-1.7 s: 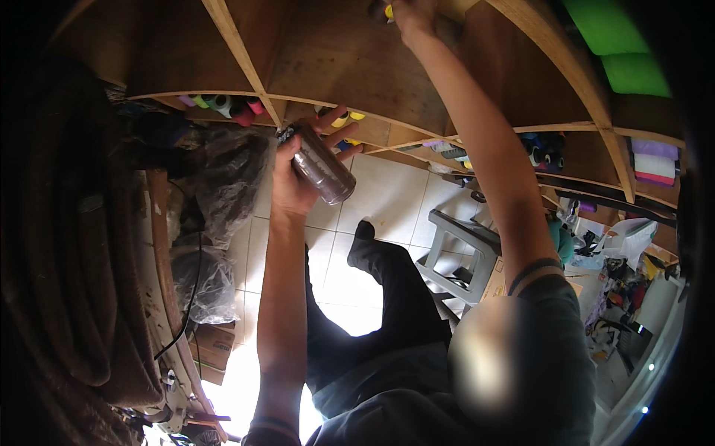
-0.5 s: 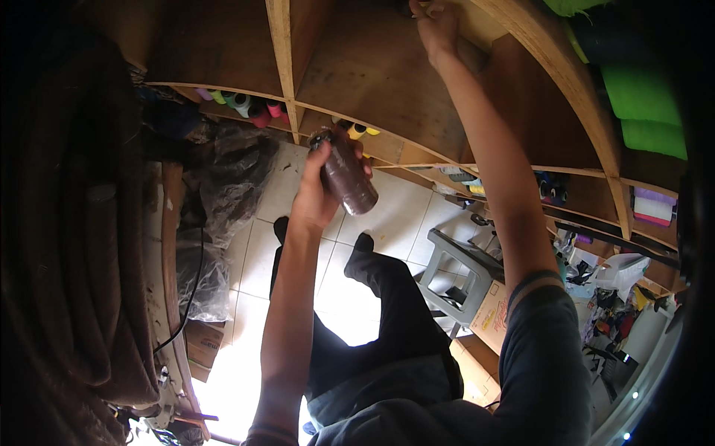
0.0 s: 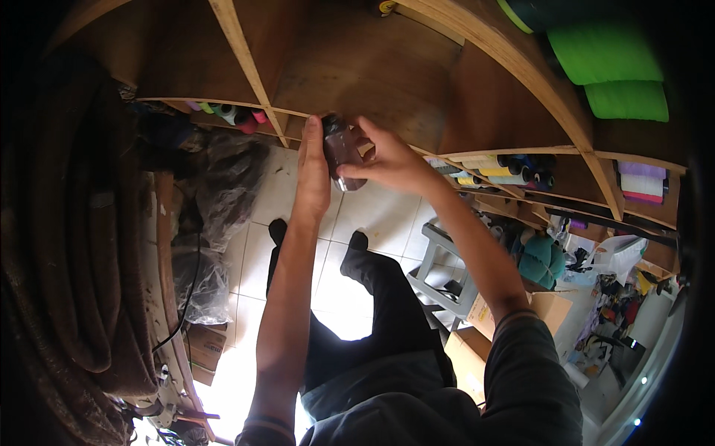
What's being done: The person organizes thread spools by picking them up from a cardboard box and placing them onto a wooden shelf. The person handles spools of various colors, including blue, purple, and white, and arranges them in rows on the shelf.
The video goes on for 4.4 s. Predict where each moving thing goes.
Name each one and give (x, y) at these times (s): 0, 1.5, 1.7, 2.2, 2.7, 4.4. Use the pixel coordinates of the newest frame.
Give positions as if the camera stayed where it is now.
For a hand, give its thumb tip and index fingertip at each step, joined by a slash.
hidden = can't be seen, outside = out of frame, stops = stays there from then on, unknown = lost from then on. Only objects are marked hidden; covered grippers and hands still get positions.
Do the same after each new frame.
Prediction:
left hand: (304, 118)/(335, 113) (363, 179)/(366, 203) (381, 210)/(385, 196) (521, 317)/(507, 309) (492, 416)/(475, 421) (476, 370)/(481, 367)
right hand: (343, 166)/(344, 129) (401, 111)/(413, 101) (387, 171)/(396, 158) (480, 349)/(508, 324) (495, 411)/(480, 404) (458, 379)/(462, 374)

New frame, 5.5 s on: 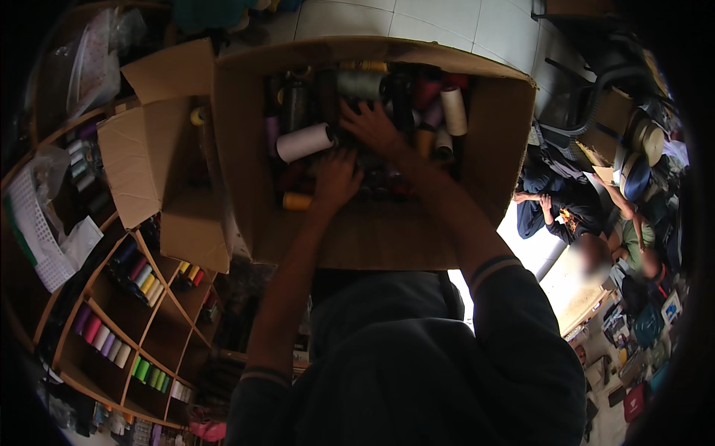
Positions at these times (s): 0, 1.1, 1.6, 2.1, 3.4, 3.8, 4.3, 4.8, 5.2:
pair of brown thread spools with yellow labels: hidden hidden hidden (372, 167) (304, 223) (301, 219) (295, 181) (288, 169) (266, 176)
brown thread spool with yellow label: hidden hidden (391, 162) (417, 176) (280, 93) (282, 94) (313, 120) (286, 101) (312, 105)
left hand: (359, 170)/(353, 150) (359, 164)/(342, 140) (401, 183)/(390, 129) (368, 176)/(377, 166) (302, 252)/(319, 193) (297, 248)/(316, 195) (295, 190)/(301, 168) (286, 172)/(290, 161) (269, 172)/(276, 165)
right hand: (359, 126)/(342, 117) (371, 132)/(351, 127) (407, 177)/(386, 144) (420, 127)/(405, 121) (288, 103)/(271, 78) (301, 99)/(280, 82) (319, 119)/(306, 103) (300, 109)/(289, 83) (278, 103)/(281, 92)

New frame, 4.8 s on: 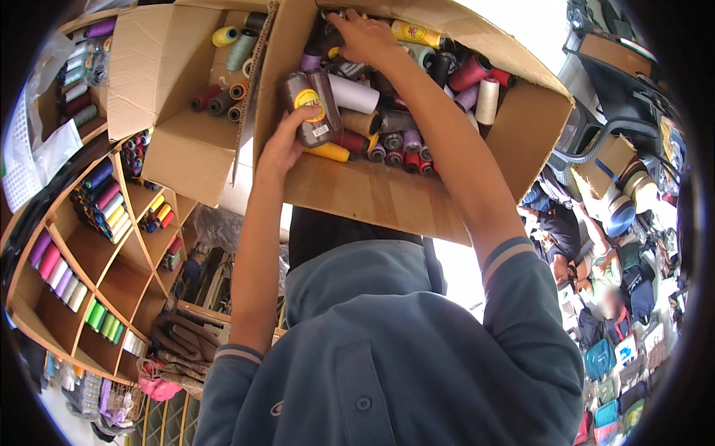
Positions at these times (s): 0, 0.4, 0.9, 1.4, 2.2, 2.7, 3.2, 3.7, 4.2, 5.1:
pair of brown thread spools with yellow labels: (313, 108) (288, 109) (302, 113) (303, 157) (191, 309) (194, 336) (197, 356) (172, 328) (153, 289) (136, 266)
brown thread spool with yellow label: (326, 42) (344, 57) (386, 88) (447, 145) (242, 253) (171, 316) (152, 313) (147, 297) (146, 280) (114, 221)
brown thread spool with yellow label: hidden hidden (361, 46) (419, 64) (196, 193) (197, 296) (193, 308) (164, 280) (145, 263) (100, 217)
left hand: (315, 108)/(314, 102) (294, 105)/(300, 102) (297, 114)/(316, 97) (294, 168)/(317, 140) (190, 325)/(182, 285) unknown
right hand: (339, 54)/(335, 27) (312, 45)/(317, 36) (379, 55)/(384, 30) (451, 100)/(442, 79) (200, 244)/(188, 215) (179, 321)/(167, 313) (172, 329)/(172, 323) (146, 306)/(147, 299) (135, 284)/(139, 276) (100, 234)/(91, 229)

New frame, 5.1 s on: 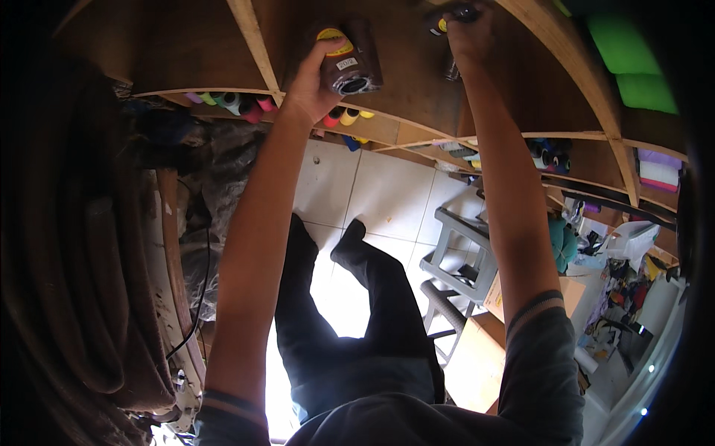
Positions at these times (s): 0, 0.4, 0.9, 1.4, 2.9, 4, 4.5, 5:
pair of brown thread spools with yellow labels: (347, 60) (339, 86) (340, 87) (337, 87) (344, 84) (352, 69) (344, 77) (340, 82)
brown thread spool with yellow label: (454, 67) (456, 41) (462, 41) (466, 21) (473, 13) (469, 25) (471, 21) (462, 11)
brown thread spool with yellow label: (449, 20) outside stops
left hand: (340, 38)/(350, 41) (338, 74)/(348, 75) (339, 76)/(348, 77) (336, 77)/(346, 76) (346, 76)/(353, 75) (371, 65)/(368, 54) (368, 75)/(363, 67) (365, 77)/(350, 65)
right hand: (449, 13)/(472, 9) outside outside/(488, 2) outside (478, 3)/outside outside (464, 2)/outside outside

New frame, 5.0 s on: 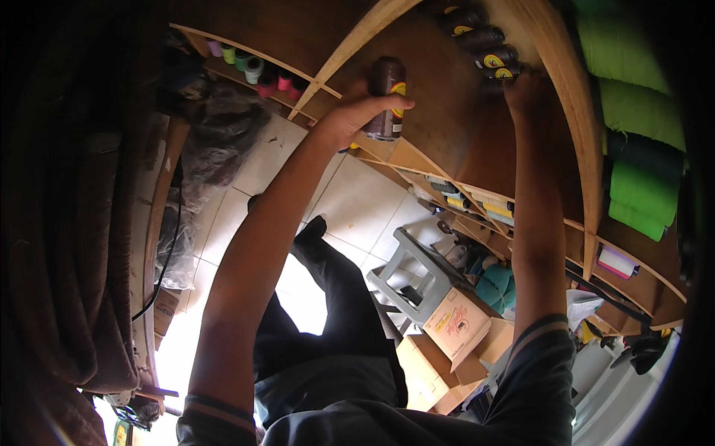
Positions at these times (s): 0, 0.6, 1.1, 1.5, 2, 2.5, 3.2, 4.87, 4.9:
pair of brown thread spools with yellow labels: (385, 99) (411, 55) hidden hidden hidden hidden hidden hidden hidden
left hand: (414, 107)/(397, 86) (433, 90)/(380, 38) (410, 134)/(387, 90) (405, 138)/(389, 97) (400, 139)/(389, 114) (507, 227)/(489, 218) (435, 392)/(440, 382) (436, 370)/(437, 366) (436, 368)/(437, 364)
right hand: (506, 63)/(520, 57) (423, 40)/(418, 33) outside outside (437, 31)/(451, 33) (478, 213)/(479, 206) (455, 400)/(460, 396) (403, 370)/(407, 364) (403, 371)/(409, 365)

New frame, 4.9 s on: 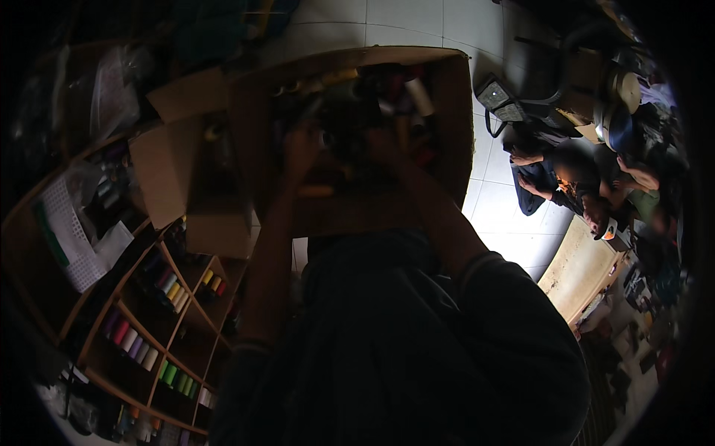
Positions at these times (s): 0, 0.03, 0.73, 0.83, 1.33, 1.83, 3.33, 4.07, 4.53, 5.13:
pair of grey wrapped thread spools: hidden hidden hidden hidden (307, 129) (328, 146) (307, 175) (302, 185) (302, 206) (298, 249)
dark grey thread spool: hidden hidden hidden hidden hidden hidden (363, 154) (356, 140) (366, 132) (369, 116)
left hand: (320, 132)/(318, 124) (320, 129)/(317, 120) (320, 122)/(304, 93) (320, 126)/(303, 95) (308, 131)/(302, 118) (317, 145)/(326, 137) (295, 178)/(308, 161) (287, 191)/(301, 170) (294, 216)/(304, 187) (292, 263)/(296, 225)
right hand: (359, 152)/(356, 134) (360, 153)/(356, 132) (362, 123)/(360, 124) (366, 118)/(362, 122) (365, 120)/(360, 123) (358, 141)/(350, 127) (369, 167)/(368, 149) (334, 120)/(340, 119) (345, 118)/(342, 120) (348, 102)/(350, 101)

